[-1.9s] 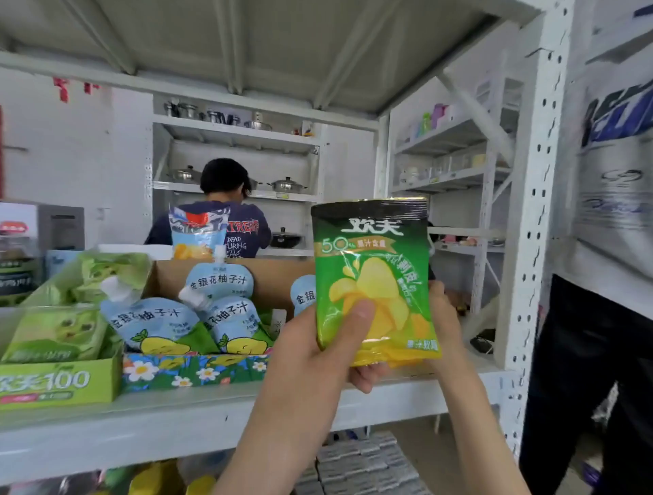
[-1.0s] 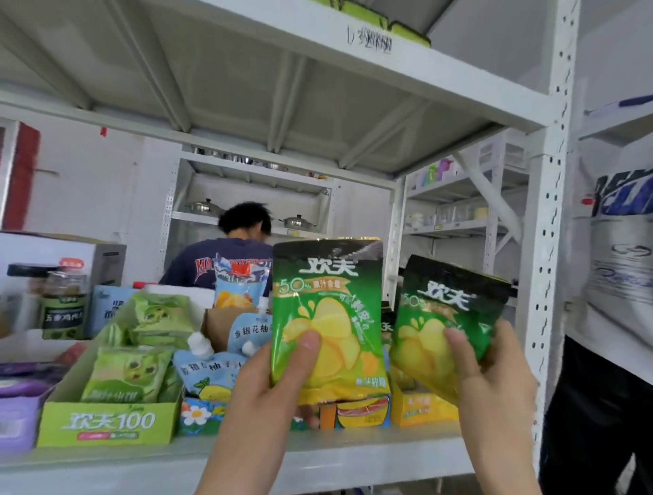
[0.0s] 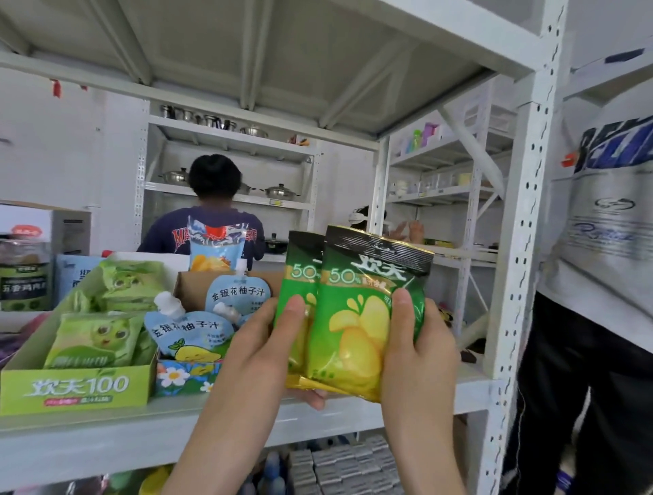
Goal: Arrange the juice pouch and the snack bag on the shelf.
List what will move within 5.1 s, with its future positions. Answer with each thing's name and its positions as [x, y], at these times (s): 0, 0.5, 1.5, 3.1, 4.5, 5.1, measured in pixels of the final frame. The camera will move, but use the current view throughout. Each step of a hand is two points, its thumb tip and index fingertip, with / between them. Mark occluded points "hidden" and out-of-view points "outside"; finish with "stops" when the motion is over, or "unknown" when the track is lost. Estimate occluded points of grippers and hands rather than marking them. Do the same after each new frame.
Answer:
green and yellow snack bag: [301, 306] [320, 306] hidden hidden hidden hidden
green and yellow snack bag: [365, 311] [443, 316] [356, 313] [291, 293] [312, 308] [321, 311]
green and yellow snack bag: hidden hidden hidden [441, 273] [447, 320] [380, 327]
left hand: [305, 300]/[327, 307] [288, 299]/[313, 305] [376, 321]/[360, 316] [301, 304]/[292, 288] [322, 317]/[309, 303] [372, 330]/[357, 325]
right hand: [409, 291]/[390, 316] [395, 322]/[391, 324] [407, 297]/[389, 330] [447, 276]/[461, 288] [412, 319]/[408, 336] [439, 295]/[429, 328]

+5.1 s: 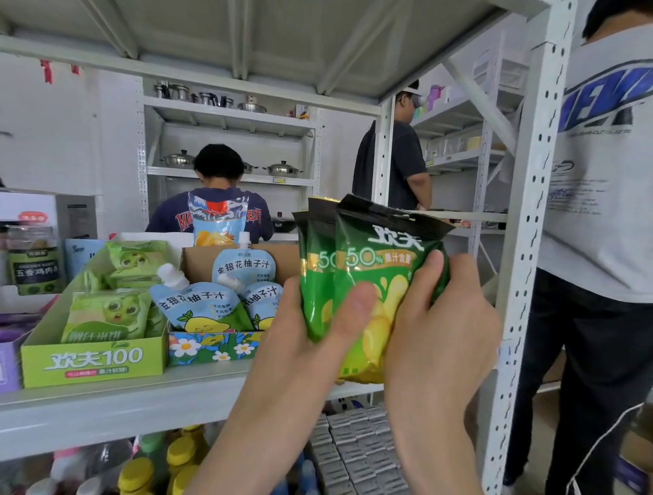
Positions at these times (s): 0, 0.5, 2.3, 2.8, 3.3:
green and yellow snack bag: [383, 286] [279, 247] [282, 259] [282, 260] [303, 268]
green and yellow snack bag: [375, 268] [375, 268] [458, 249] [435, 258] [417, 265]
left hand: [373, 285]/[359, 285] [293, 260]/[272, 241] [292, 275]/[274, 258] [294, 275]/[278, 258] [310, 285]/[292, 264]
right hand: [444, 252]/[434, 287] [448, 260]/[434, 262] [499, 246]/[466, 252] unknown

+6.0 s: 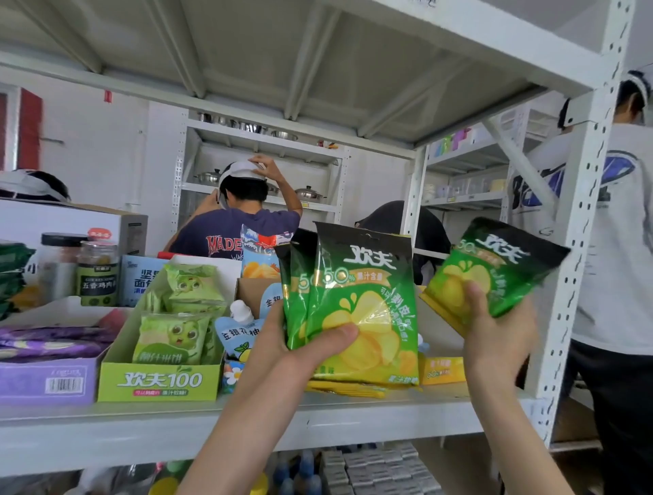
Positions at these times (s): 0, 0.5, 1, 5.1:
green and yellow snack bag: [364, 306] [353, 300] [368, 307] [298, 300]
green and yellow snack bag: [490, 278] [529, 339] [580, 361] [388, 328]
green and yellow snack bag: hidden [423, 316] [423, 316] [542, 329]
left hand: [370, 340]/[333, 298] [345, 326]/[308, 296] [367, 346]/[332, 297] [380, 336]/[364, 315]
right hand: [474, 280]/[492, 281] [544, 337]/[529, 335] [479, 368]/[477, 370] [475, 352]/[492, 377]

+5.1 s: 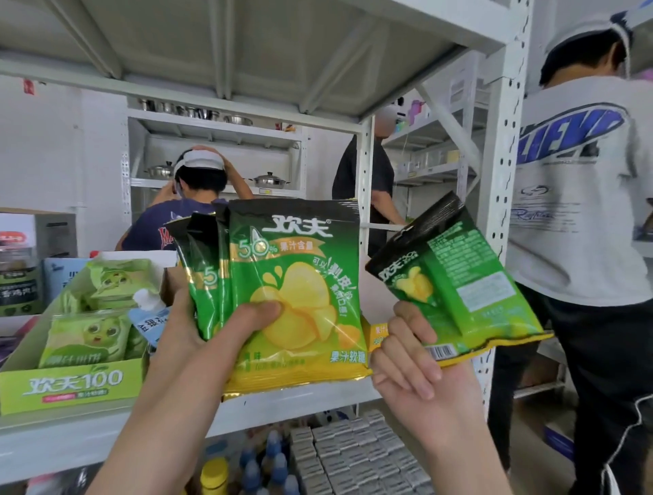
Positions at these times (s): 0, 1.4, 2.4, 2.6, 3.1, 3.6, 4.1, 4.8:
green and yellow snack bag: [296, 296] [446, 245] hidden hidden hidden hidden hidden hidden
green and yellow snack bag: [454, 281] [474, 239] [391, 260] [389, 264] [383, 278] [374, 297] stops
blue pomelo juice pouch: hidden [317, 326] [317, 326] [317, 326] [317, 326] [322, 325] [338, 286] [281, 345]
left hand: [299, 307]/[290, 289] [449, 214]/[405, 211] [355, 230]/[336, 241] [372, 238]/[341, 237] [383, 258]/[407, 233] [252, 300]/[270, 277] [276, 318]/[287, 308] [242, 314]/[257, 383]
right hand: [395, 311]/[403, 332] [543, 213]/[544, 200] [394, 265]/[406, 267] [382, 269]/[391, 269] [388, 307]/[383, 303] [331, 325]/[334, 308] [361, 281]/[358, 276] [319, 296]/[290, 307]

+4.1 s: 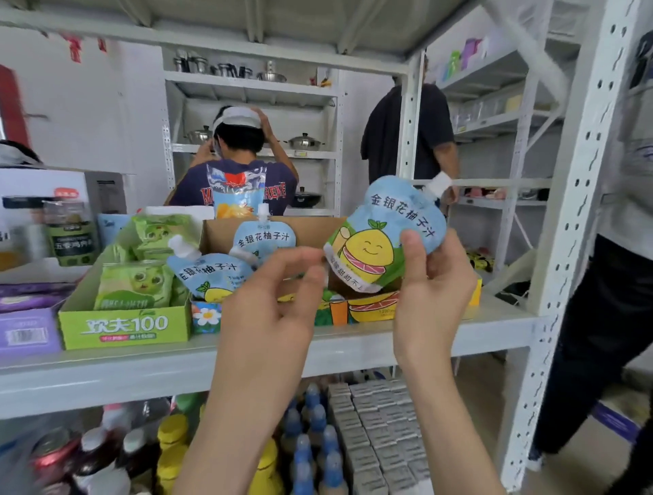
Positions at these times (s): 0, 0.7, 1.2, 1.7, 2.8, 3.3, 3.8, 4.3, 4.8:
blue pomelo juice pouch: [386, 237] [323, 296] [304, 296] [313, 301] [341, 286] [354, 298] [369, 271] [359, 249] [340, 254]
left hand: [318, 268]/[330, 258] [282, 257]/[299, 333] [257, 256]/[274, 337] [286, 258]/[321, 320] [327, 284]/[331, 222] [342, 301]/[356, 262] [357, 316]/[357, 286] [269, 302]/[288, 305] [248, 305]/[263, 297]
right hand: [414, 231]/[409, 226] [367, 242]/[333, 255] [339, 237]/[308, 239] [316, 260]/[301, 244] unknown

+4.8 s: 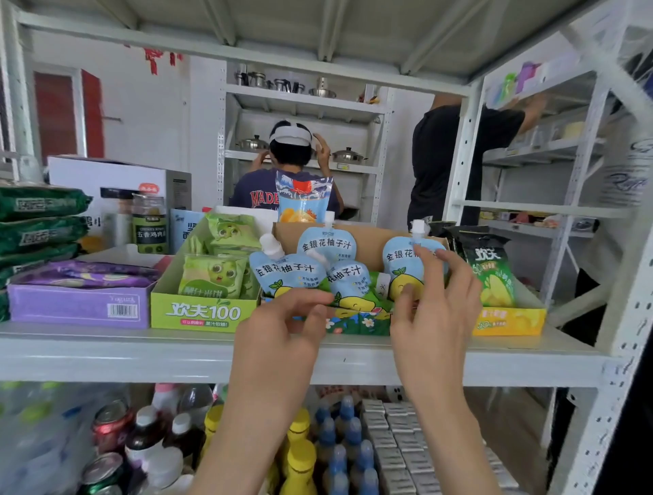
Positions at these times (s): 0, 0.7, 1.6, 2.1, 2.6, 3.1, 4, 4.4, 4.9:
blue pomelo juice pouch: [411, 267] hidden [442, 271] stops
blue pomelo juice pouch: [351, 286] [419, 261] [390, 309] [439, 287] [362, 275] [346, 290] [403, 271] [388, 260] [373, 259]
left hand: [320, 307]/[336, 300] [331, 300]/[339, 288] [354, 278]/[359, 347] [401, 301]/[397, 268] [391, 299]/[382, 303] [348, 282]/[360, 299] [367, 286]/[404, 262] [321, 285]/[353, 297] [290, 290]/[250, 231]
right hand: [413, 288]/[419, 255] [442, 270]/[445, 295] [387, 270]/[366, 266] [440, 248]/[433, 290] [418, 253]/[383, 272] [398, 265]/[395, 269] [399, 267]/[393, 261] [387, 266]/[398, 242] [378, 257]/[388, 234]

